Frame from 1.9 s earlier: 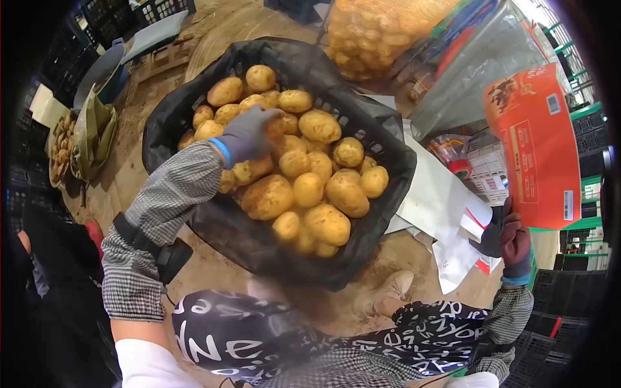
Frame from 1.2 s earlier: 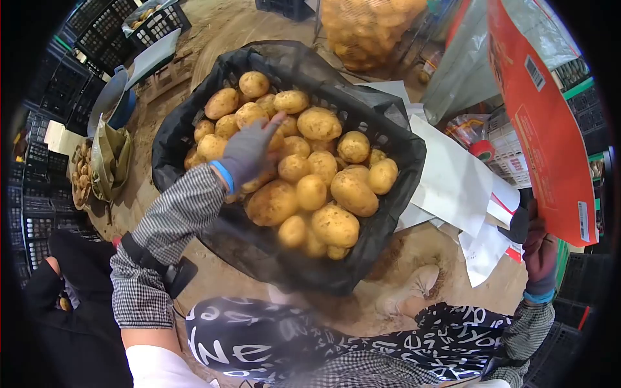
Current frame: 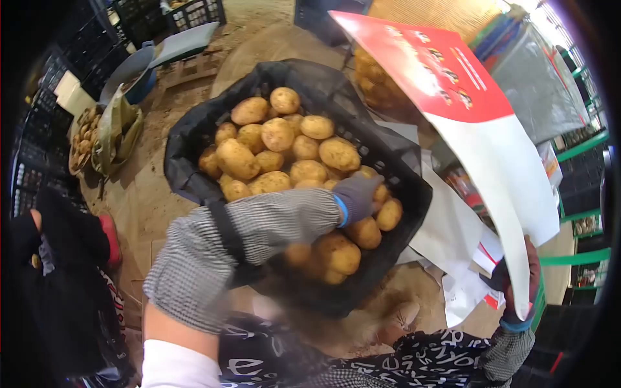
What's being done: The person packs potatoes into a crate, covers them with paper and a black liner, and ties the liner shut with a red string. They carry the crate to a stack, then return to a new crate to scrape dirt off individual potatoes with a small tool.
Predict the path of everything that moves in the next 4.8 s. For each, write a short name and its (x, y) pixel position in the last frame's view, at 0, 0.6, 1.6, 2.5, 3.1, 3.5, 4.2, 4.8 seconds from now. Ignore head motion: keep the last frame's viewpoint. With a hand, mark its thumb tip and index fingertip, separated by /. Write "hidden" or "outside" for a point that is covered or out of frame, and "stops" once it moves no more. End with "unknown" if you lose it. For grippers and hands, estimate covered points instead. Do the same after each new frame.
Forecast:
red and white paper sheet: (466, 126) (421, 134) (289, 171) stops
black mesh liner: (299, 184) (299, 184) (299, 184) (291, 181) (305, 207) (318, 239) (346, 212) (344, 200)
left hand: (376, 205)/(382, 181) (289, 145)/(291, 121) (269, 120)/(253, 83) (159, 137)/(169, 128) (279, 287)/(289, 286) (301, 321)/(292, 335) (391, 300)/(409, 265) (442, 237)/(448, 220)
right hand: (526, 245)/(519, 227) (491, 233)/(476, 220) (416, 196)/(423, 189) (306, 50)/(300, 45) (440, 180)/(425, 188) (452, 191)/(442, 191) (442, 295)/(447, 273) (445, 220)/(443, 222)

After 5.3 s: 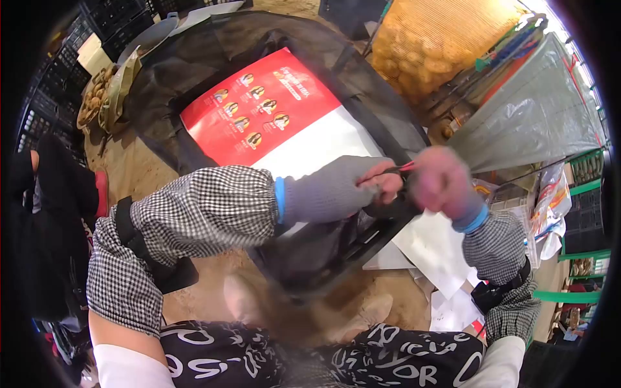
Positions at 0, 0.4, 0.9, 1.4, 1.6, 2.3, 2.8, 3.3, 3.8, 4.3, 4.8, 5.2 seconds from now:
black mesh liner: (286, 155) (250, 137) (274, 153) (266, 158) (264, 162) (293, 174) (284, 180) (278, 168) (283, 171) (294, 168) (294, 165) (286, 166)
red string: (400, 169) (399, 150) (399, 150) (395, 159) (393, 163) (385, 177) (331, 155) (342, 161) (312, 112) (299, 146) (299, 141) (282, 142)
left hand: (377, 192)/(391, 184) (289, 67)/(290, 35) (225, 80)/(233, 73) (270, 147)/(282, 141) (263, 82)/(291, 99) (268, 93)/(285, 98) (348, 190)/(354, 183) (333, 194)/(337, 186) (242, 80)/(256, 95) (177, 135)/(176, 155) (204, 142)/(186, 154) (229, 151)/(212, 153)
right hand: (429, 162)/(445, 195) (447, 106)/(430, 110) (288, 59)/(276, 92) (273, 85)/(265, 105) (271, 104)/(266, 126) (405, 179)/(394, 144) (273, 110)/(242, 99) (328, 172)/(291, 142) (378, 73)/(382, 100) (466, 127)/(463, 129) (455, 138)/(455, 144) (386, 112)/(385, 88)

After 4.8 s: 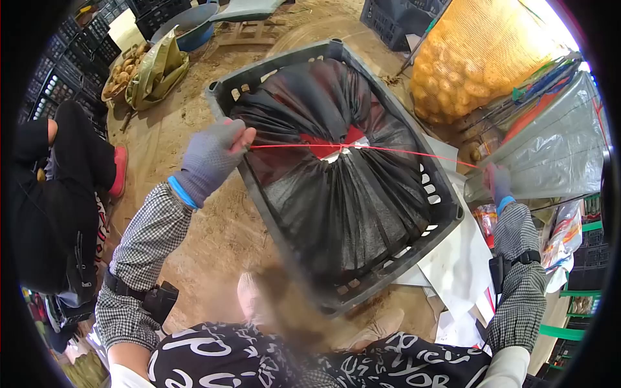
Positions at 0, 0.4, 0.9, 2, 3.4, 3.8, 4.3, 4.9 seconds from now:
red string: (342, 146) (341, 146) (333, 133) (331, 127) (343, 136) (342, 146) (348, 138) (359, 152)
left hand: (252, 133)/(230, 142) (281, 147)/(261, 146) (250, 154)/(234, 130) (270, 114)/(308, 124) (300, 136)/(313, 155) (303, 140)/(280, 130) (314, 132)/(326, 154) (340, 181)/(362, 161)
right hand: (487, 163)/(487, 170) (438, 132)/(439, 109) (420, 136)/(409, 129) (345, 145)/(349, 146) (413, 95)/(379, 108) (412, 95)/(376, 109) (414, 99)/(378, 108) (362, 189)/(341, 180)

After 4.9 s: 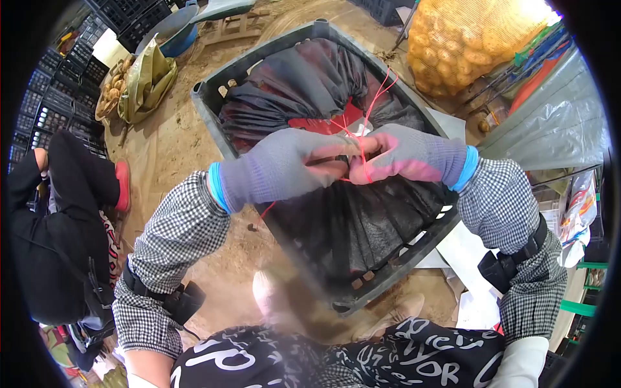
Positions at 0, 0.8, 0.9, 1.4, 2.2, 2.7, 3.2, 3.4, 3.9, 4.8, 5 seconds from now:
black mesh liner: (328, 160) (328, 160) (328, 160) (349, 153) (421, 97) (350, 136) (349, 140) (358, 127) hidden hidden hidden
red string: (359, 136) (336, 129) (336, 132) (343, 136) (343, 136) (334, 148) (332, 154) (340, 149) hidden hidden hidden
left hand: (339, 172)/(361, 146) (252, 97)/(262, 104) (255, 120)/(256, 119) (336, 75)/(332, 46) (255, 45)/(242, 37) (274, 54)/(275, 62) (265, 53)/(264, 61) (262, 39)/(262, 51) unknown
right hand: (363, 179)/(339, 170) (405, 162)/(413, 162) (413, 172)/(421, 168) (433, 190)/(433, 144) (503, 179)/(510, 188) (399, 246)/(402, 244) (421, 276)/(422, 271) (425, 308)/(424, 299) unknown

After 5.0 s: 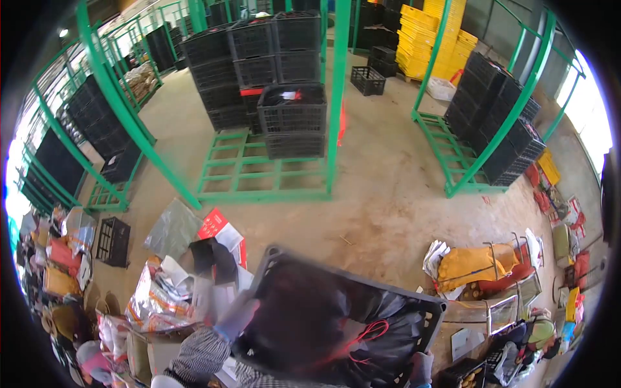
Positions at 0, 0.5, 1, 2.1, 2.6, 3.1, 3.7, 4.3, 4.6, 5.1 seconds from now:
black plastic crate of potatoes: (340, 325) (408, 205) (427, 121) (360, 91) (347, 117) (356, 104) hidden hidden hidden hidden
black mesh liner: (340, 327) (408, 202) (428, 119) (360, 91) (347, 117) (357, 104) hidden hidden hidden hidden
red string: (359, 339) (416, 218) (439, 122) (361, 85) (349, 112) (360, 100) hidden hidden hidden hidden
left hand: (257, 302)/(259, 297) (358, 166)/(356, 167) (395, 106)/(391, 110) (362, 108)/(359, 110) (350, 129)/(350, 133) (391, 120)/(385, 120) (436, 220)/(436, 219) (430, 335)/(428, 332) outside outside
right hand: (415, 354)/(415, 350) (450, 280)/(450, 276) (469, 159)/(468, 158) (364, 80)/(363, 80) (349, 107)/(346, 107) (369, 106)/(367, 108) (360, 163)/(359, 166) (347, 380)/(344, 384) (269, 377)/(269, 371) outside

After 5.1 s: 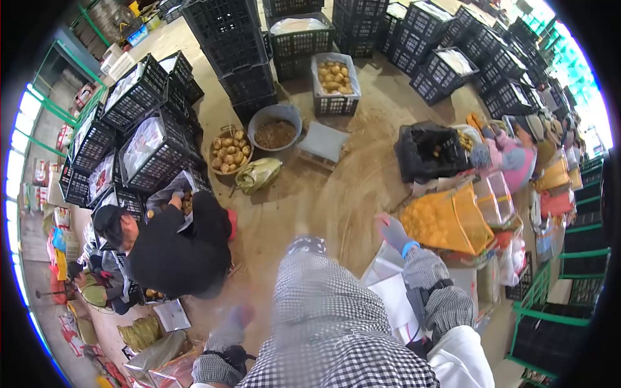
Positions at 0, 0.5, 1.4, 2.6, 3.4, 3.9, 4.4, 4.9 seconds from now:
white-lined crate of potatoes: (335, 82) (335, 82) (335, 82) (336, 92) (339, 96) (346, 120) stops
low wooden stool with grey cushion: (323, 144) (323, 144) (323, 144) (354, 166) hidden hidden hidden hidden
small green scraping tool: hidden hidden hidden (351, 103) (372, 115) (374, 103) (375, 108) hidden
large yellow potato: hidden hidden hidden hidden hidden hidden (359, 108) (362, 120)
left hand: (243, 301)/(249, 302) (234, 145)/(238, 147) (253, 146)/(255, 148) (342, 97)/(340, 96) (350, 117)/(347, 118) (355, 120)/(350, 119) (363, 113)/(357, 104) (365, 125)/(360, 117)
right hand: (378, 227)/(378, 223) (389, 215)/(390, 217) (379, 107)/(377, 108) (352, 144)/(349, 143) (374, 112)/(373, 108) (375, 98)/(373, 97) (375, 115)/(374, 114) (364, 121)/(364, 117)

